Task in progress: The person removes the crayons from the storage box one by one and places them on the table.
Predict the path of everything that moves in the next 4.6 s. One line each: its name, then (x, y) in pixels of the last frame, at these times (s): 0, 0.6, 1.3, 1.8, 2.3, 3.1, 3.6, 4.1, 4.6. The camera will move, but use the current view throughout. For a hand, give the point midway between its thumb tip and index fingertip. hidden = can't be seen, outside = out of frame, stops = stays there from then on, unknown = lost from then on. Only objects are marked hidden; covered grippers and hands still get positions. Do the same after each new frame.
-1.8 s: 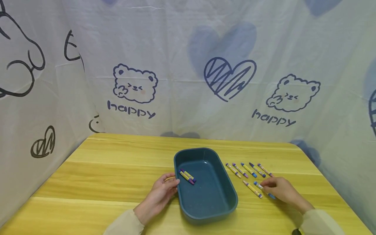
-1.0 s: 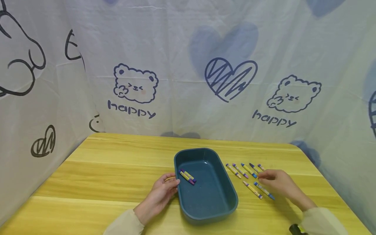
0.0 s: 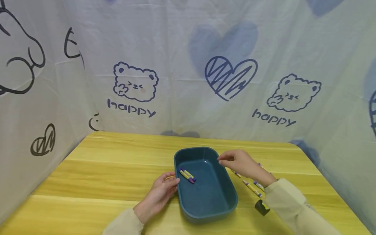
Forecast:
purple crayon with yellow wrapper: (190, 175) (190, 175) (190, 175) (190, 175) (188, 174) (190, 169) (189, 165) (189, 160) (193, 157)
right hand: (216, 159) (195, 151) (187, 162) (185, 167) (185, 170) (187, 165) (186, 161) (186, 157) (189, 154)

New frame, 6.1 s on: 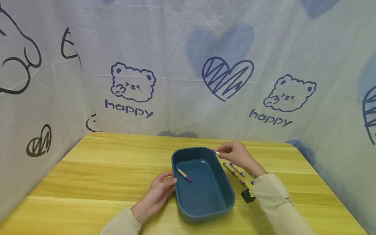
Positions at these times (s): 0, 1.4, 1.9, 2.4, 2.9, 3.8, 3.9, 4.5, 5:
purple crayon with yellow wrapper: (222, 156) (257, 174) (267, 183) (270, 188) stops
right hand: (215, 152) (250, 170) (259, 177) (262, 181) (261, 181) (261, 180) (261, 179) (247, 169) (223, 160)

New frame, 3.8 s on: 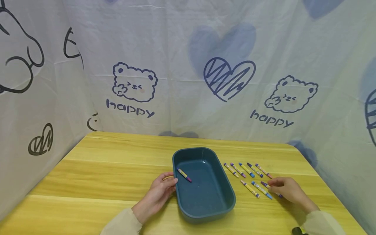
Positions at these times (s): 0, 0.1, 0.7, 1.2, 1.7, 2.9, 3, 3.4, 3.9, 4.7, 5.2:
violet crayon with yellow wrapper: (184, 175) (184, 175) (184, 175) (184, 175) (184, 175) (184, 175) (184, 175) (184, 175) (184, 175) (186, 168) (189, 161)
right hand: (262, 181) (262, 180) (248, 170) (224, 161) (204, 153) (184, 161) (185, 162) (183, 166) (181, 170) (183, 163) (185, 157)

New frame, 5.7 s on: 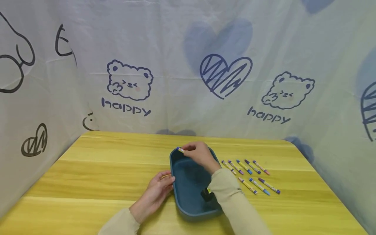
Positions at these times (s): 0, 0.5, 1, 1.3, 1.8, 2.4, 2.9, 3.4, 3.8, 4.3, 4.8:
violet crayon with yellow wrapper: (186, 153) (191, 154) (198, 158) (205, 161) (227, 165) (246, 167) (258, 168) (270, 176) (277, 182) (277, 185) hidden
right hand: (182, 149) (186, 149) (194, 155) (201, 159) (221, 160) (237, 163) (250, 162) (261, 170) (267, 175) (267, 178) unknown

